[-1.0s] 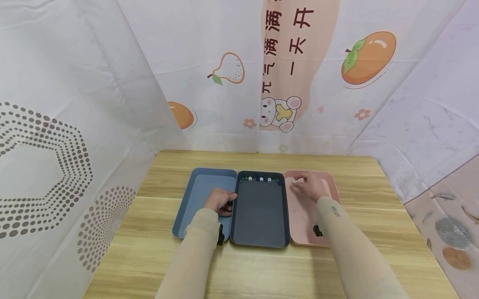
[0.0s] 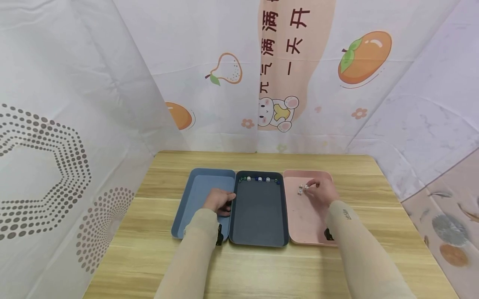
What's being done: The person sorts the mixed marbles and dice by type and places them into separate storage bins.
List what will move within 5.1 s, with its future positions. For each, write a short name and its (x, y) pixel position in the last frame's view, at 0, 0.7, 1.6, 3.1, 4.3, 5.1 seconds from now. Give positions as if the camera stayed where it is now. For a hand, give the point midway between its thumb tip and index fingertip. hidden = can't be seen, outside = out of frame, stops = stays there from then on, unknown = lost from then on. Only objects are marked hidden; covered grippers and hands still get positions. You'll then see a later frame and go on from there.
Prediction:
right hand: (305, 190) (305, 195) (305, 197) (304, 189) (284, 202) (284, 207)

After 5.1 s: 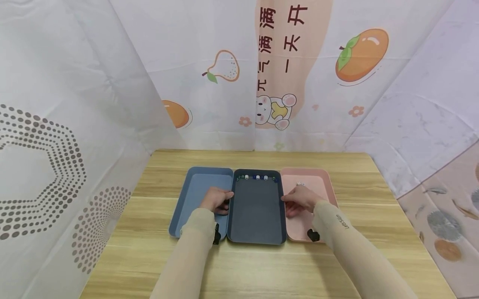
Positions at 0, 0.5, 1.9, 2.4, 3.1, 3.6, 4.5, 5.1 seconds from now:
left hand: (230, 194) (231, 194) (251, 177) (263, 180) (269, 184) (272, 183) (278, 184) (279, 184)

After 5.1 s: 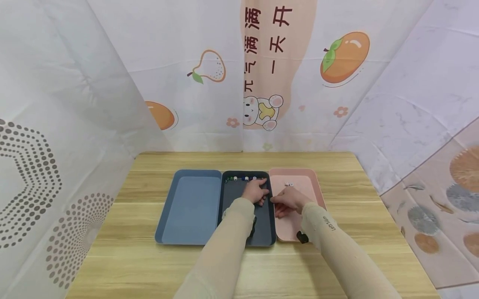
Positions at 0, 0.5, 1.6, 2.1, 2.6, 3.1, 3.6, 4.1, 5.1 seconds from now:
blue marble: (265, 182) (265, 182) (265, 187) (265, 189) (265, 192) (261, 183) (246, 173) (231, 169) (215, 173)
left hand: (267, 185) (266, 185) (266, 191) (266, 194) (264, 195) (259, 185) (244, 175) (229, 169) (212, 175)

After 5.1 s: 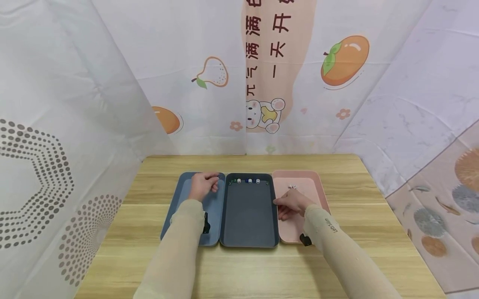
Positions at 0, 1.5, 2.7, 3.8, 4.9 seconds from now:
blue marble: (219, 175) (210, 189) (221, 181) stops
left hand: (216, 177) (207, 190) (206, 187) (221, 176) (250, 180)

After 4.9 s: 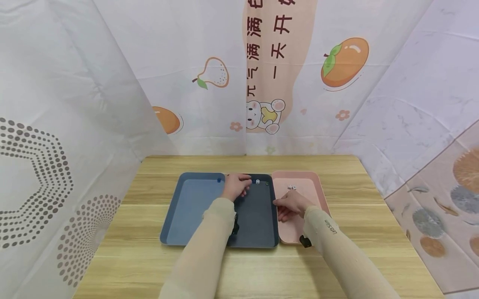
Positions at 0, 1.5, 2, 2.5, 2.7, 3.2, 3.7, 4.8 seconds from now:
left hand: (250, 181) (263, 189) (263, 189) stops

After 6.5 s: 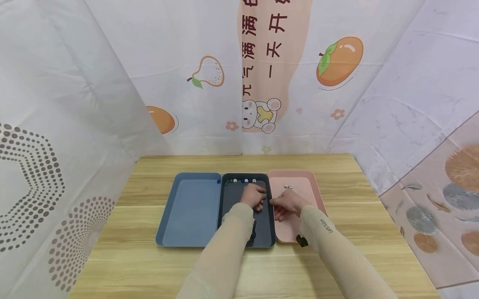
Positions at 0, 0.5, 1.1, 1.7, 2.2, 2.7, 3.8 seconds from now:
green marble: (265, 192) (265, 194) (262, 185) (247, 175) (230, 171) (218, 173) (208, 181)
left hand: (266, 195) (265, 196) (261, 187) (246, 176) (229, 172) (216, 174) (205, 183)

